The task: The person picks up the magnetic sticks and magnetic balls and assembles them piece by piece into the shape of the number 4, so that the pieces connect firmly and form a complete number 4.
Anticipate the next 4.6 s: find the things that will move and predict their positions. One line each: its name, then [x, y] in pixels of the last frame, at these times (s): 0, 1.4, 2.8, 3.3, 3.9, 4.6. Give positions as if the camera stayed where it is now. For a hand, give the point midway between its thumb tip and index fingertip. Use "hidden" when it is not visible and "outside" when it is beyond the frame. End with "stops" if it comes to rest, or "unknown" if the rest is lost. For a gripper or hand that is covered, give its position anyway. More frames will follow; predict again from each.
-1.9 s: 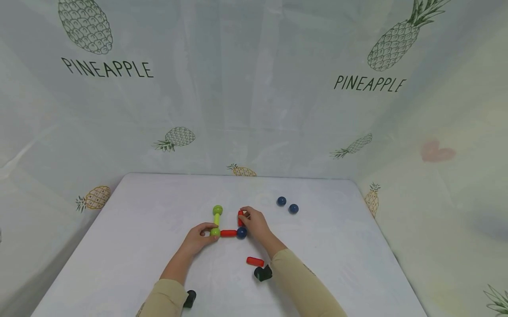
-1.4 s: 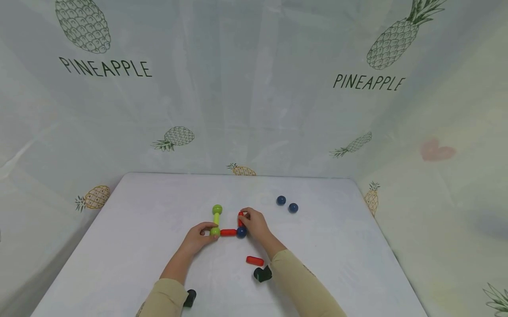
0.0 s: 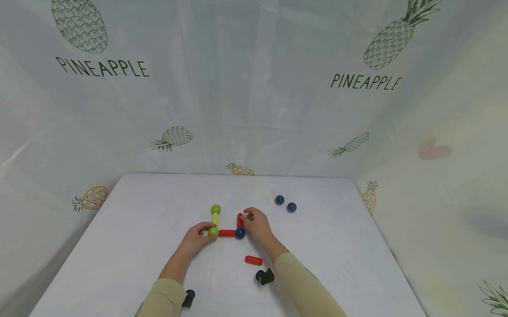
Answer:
dark blue magnetic ball: [291, 207] [291, 207] [291, 207] [292, 206] [292, 207] [279, 208]
right hand: [242, 218] [277, 211] [293, 210] [294, 209] [292, 209] [280, 211]

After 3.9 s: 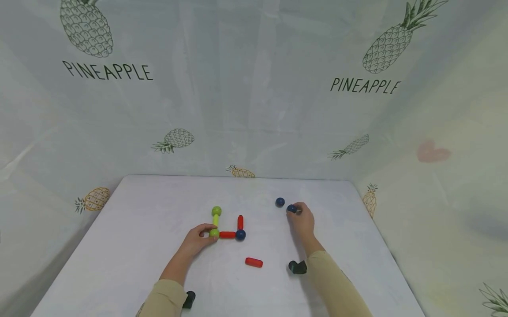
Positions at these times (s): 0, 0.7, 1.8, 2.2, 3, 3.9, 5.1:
dark blue magnetic ball: [292, 209] [279, 210] [257, 209] [251, 208] [245, 207] [241, 209] [241, 210]
right hand: [293, 211] [280, 213] [257, 211] [250, 210] [243, 207] [240, 210] [240, 211]

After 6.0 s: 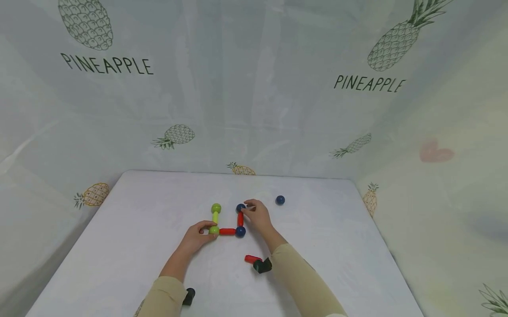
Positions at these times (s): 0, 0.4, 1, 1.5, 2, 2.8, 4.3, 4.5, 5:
right hand: [243, 208] [245, 213] [248, 221] [253, 226] [254, 233] [257, 244] [251, 263] stops

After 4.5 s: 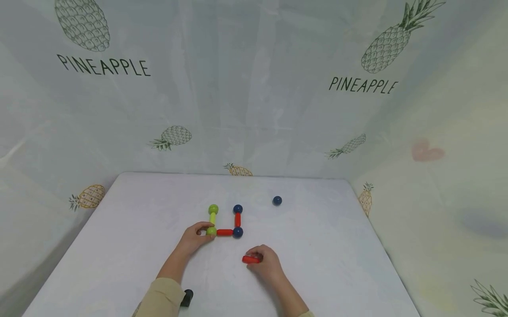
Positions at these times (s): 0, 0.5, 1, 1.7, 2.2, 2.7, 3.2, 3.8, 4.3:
red magnetic stick: [251, 260] [251, 260] [249, 255] [242, 247] [241, 247] [238, 247] stops
right hand: [247, 264] [247, 265] [245, 259] [239, 249] stops

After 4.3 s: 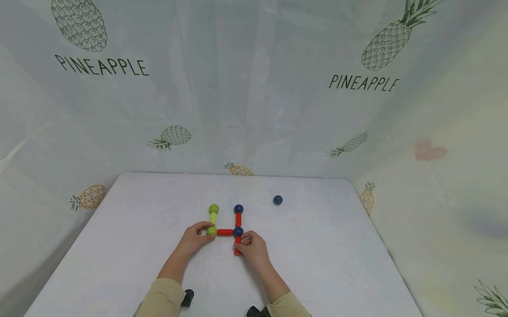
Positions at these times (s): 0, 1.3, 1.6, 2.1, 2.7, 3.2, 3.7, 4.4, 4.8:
right hand: [237, 246] [252, 232] [257, 228] [267, 218] [274, 208] [276, 205] stops

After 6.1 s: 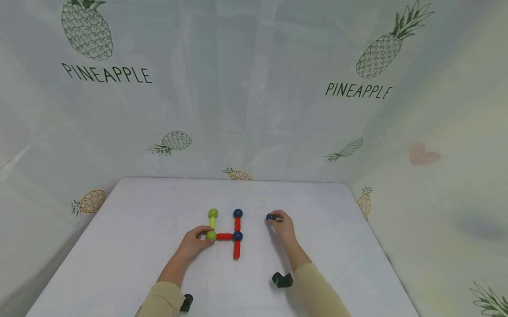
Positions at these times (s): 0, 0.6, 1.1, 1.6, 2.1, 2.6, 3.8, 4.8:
dark blue magnetic ball: [271, 217] [264, 225] [260, 234] [255, 243] [251, 251] [246, 256] [240, 264] [237, 264]
right hand: [271, 220] [264, 229] [260, 238] [255, 245] [251, 253] [246, 260] [239, 268] [237, 268]

